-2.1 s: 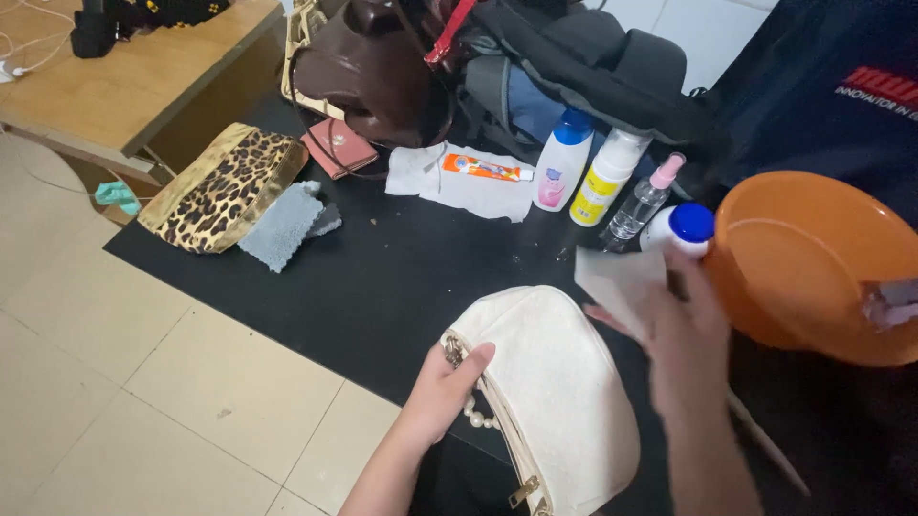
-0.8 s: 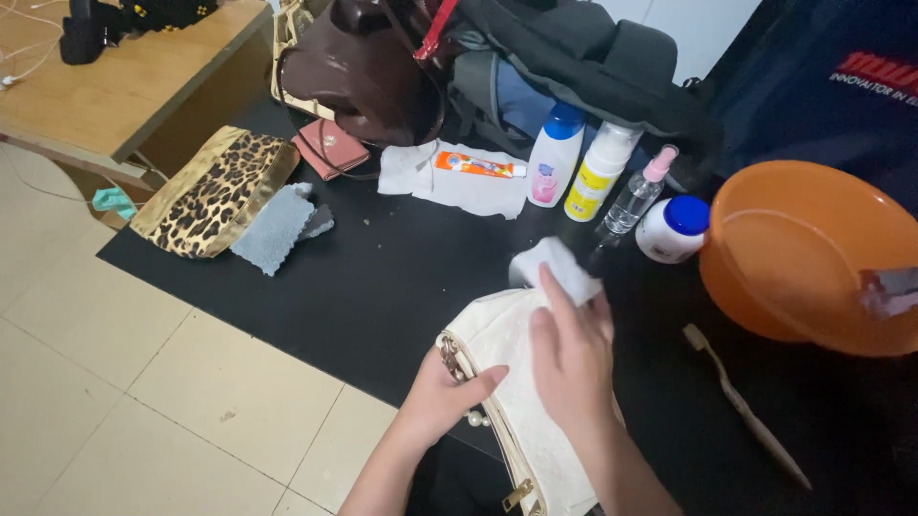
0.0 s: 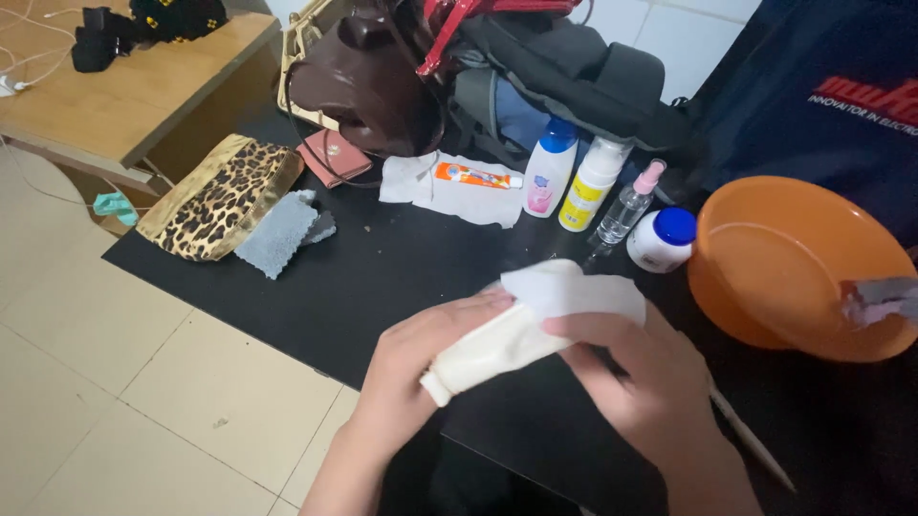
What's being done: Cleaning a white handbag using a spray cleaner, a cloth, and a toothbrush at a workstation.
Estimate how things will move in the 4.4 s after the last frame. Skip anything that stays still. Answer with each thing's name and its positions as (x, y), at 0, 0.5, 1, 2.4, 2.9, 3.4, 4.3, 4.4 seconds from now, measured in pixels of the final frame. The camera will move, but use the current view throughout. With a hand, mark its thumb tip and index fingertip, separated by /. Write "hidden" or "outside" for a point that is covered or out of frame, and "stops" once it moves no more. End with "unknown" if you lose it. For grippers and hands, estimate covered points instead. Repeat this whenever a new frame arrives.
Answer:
white handbag with pearl handle: (505, 337) (523, 335) (524, 326) (548, 372) (513, 361) (483, 299) (487, 281) (485, 281)
white wipe cloth: (574, 294) (662, 311) (497, 385) (597, 304) (568, 299) (523, 301) (505, 350) (504, 360)
left hand: (492, 357)/(505, 317) (520, 390)/(513, 325) (494, 385)/(504, 343) (511, 389)/(519, 358) (525, 401)/(504, 336) (528, 379)/(471, 297) (462, 328)/(488, 352) (457, 327)/(481, 356)
right hand: (562, 341)/(551, 325) (642, 367)/(671, 321) (528, 430)/(483, 392) (650, 351)/(645, 300) (516, 417)/(566, 294) (506, 403)/(511, 304) (481, 416)/(473, 371) (486, 424)/(474, 379)

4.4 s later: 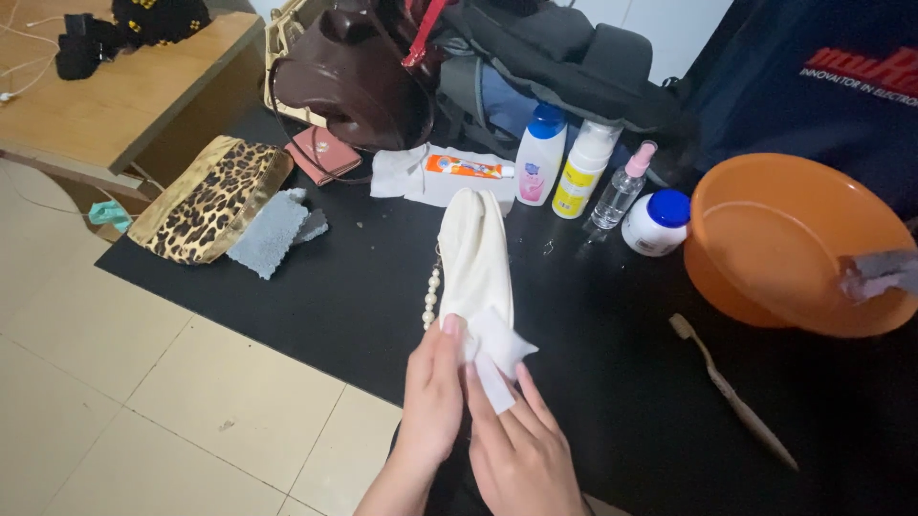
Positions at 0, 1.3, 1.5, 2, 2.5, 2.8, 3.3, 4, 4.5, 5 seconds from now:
white handbag with pearl handle: (475, 272) (462, 276) (466, 274) (453, 284) (466, 286) (465, 269) (473, 291) (552, 344) (564, 339) (555, 348)
white wipe cloth: (496, 351) (485, 354) (485, 359) (517, 386) (501, 253) (480, 283) (496, 387) (642, 321) (531, 401) (567, 330)
left hand: (448, 319)/(474, 348) (432, 325)/(463, 304) (431, 324)/(454, 297) (427, 322)/(435, 281) (451, 330)/(447, 275) (449, 330)/(439, 271) (447, 328)/(441, 273) (500, 386)/(521, 349) (496, 384)/(520, 346) (499, 387)/(518, 359)
right hand: (480, 416)/(466, 371) (427, 452)/(452, 368) (435, 460)/(463, 376) (529, 436)/(512, 391) (463, 309)/(474, 243) (437, 373)/(450, 297) (465, 464)/(469, 401) (607, 371)/(627, 314) (532, 468)/(539, 403) (570, 396)/(547, 334)

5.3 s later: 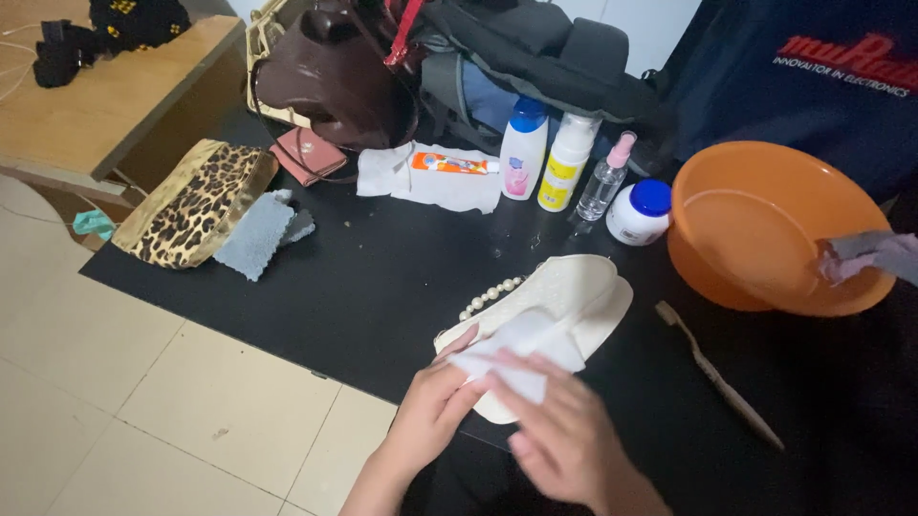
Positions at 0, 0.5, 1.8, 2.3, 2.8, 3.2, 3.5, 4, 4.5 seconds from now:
white handbag with pearl handle: (545, 327) (544, 345) (525, 343) (546, 344) (548, 349) (540, 344) (547, 345) (552, 352) (559, 352)
white wipe cloth: (519, 354) (723, 264) (638, 337) (590, 417) (782, 249) (652, 331) (684, 375) (616, 273) (610, 487)
left hand: (483, 383)/(500, 370) (486, 384)/(511, 359) (610, 366)/(592, 310) (585, 341)/(588, 302) (582, 357)/(588, 318) (577, 360)/(581, 315) (579, 364)/(586, 321) (579, 373)/(595, 336) (568, 367)/(581, 334)
right hand: (517, 428)/(486, 381) (718, 286)/(760, 246) (632, 377)/(637, 332) (602, 454)/(583, 400) (755, 282)/(778, 234) (620, 375)/(610, 314) (715, 389)/(695, 338) (640, 330)/(604, 283) (625, 492)/(606, 432)

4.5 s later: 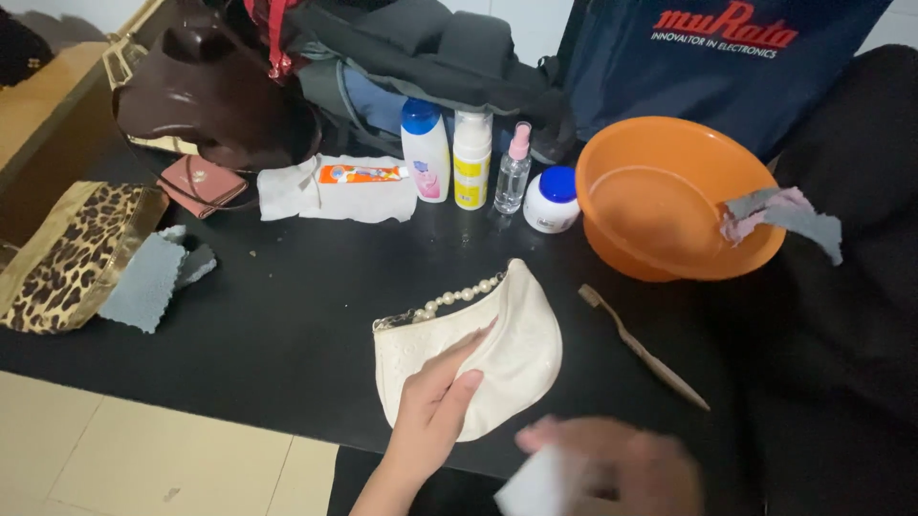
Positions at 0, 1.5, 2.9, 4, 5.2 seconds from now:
white handbag with pearl handle: (470, 355) (472, 357) (457, 363) (484, 373) (484, 373)
white wipe cloth: (536, 484) (607, 260) (529, 323) (575, 351) (575, 351)
left hand: (479, 370)/(492, 332) (489, 376)/(501, 340) (484, 379)/(500, 364) (556, 422)/(565, 355) (556, 425)/(565, 364)
right hand: (550, 488)/(530, 427) (603, 303)/(582, 261) (513, 378)/(487, 323) (799, 431)/(796, 405) unknown

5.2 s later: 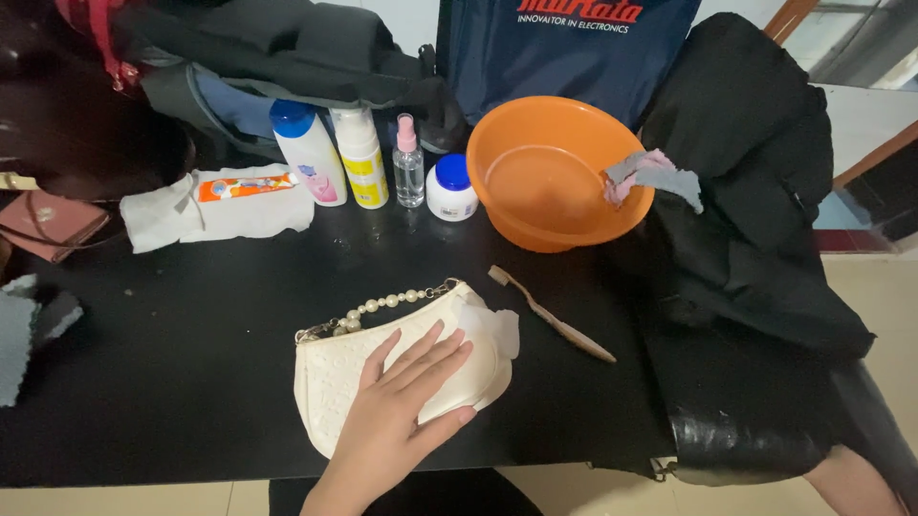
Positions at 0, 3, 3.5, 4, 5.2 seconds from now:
white wipe cloth: (488, 330) (488, 330) (488, 330) (488, 330) (480, 351)
left hand: (473, 408)/(475, 348) (471, 412)/(473, 353) (473, 418)/(472, 354) (469, 418)/(470, 360) (437, 386)/(443, 349)

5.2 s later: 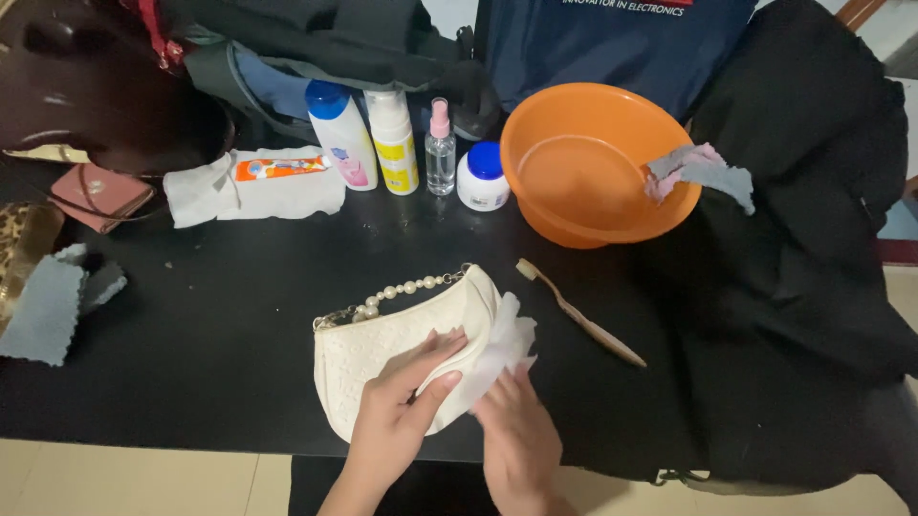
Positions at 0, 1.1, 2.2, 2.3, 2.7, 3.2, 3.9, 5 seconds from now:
white handbag with pearl handle: (410, 355) (437, 353) (388, 374) (388, 374) (388, 374) (385, 369) (397, 375) (394, 375)
white wipe cloth: (501, 344) (617, 355) (443, 394) (438, 402) (549, 268) (345, 331) (470, 326) (350, 400)
left hand: (455, 376)/(463, 339) (484, 405)/(493, 372) (411, 340)/(422, 367) (414, 343)/(419, 371) (316, 344)/(310, 314) (305, 362)/(321, 320) (338, 358)/(333, 314) (326, 363)/(324, 320)
right hand: (481, 409)/(478, 390) (672, 343)/(662, 299) (457, 378)/(451, 343) (454, 369)/(439, 365) (546, 306)/(543, 249) (337, 397)/(334, 340) (474, 383)/(463, 326) (355, 442)/(342, 388)

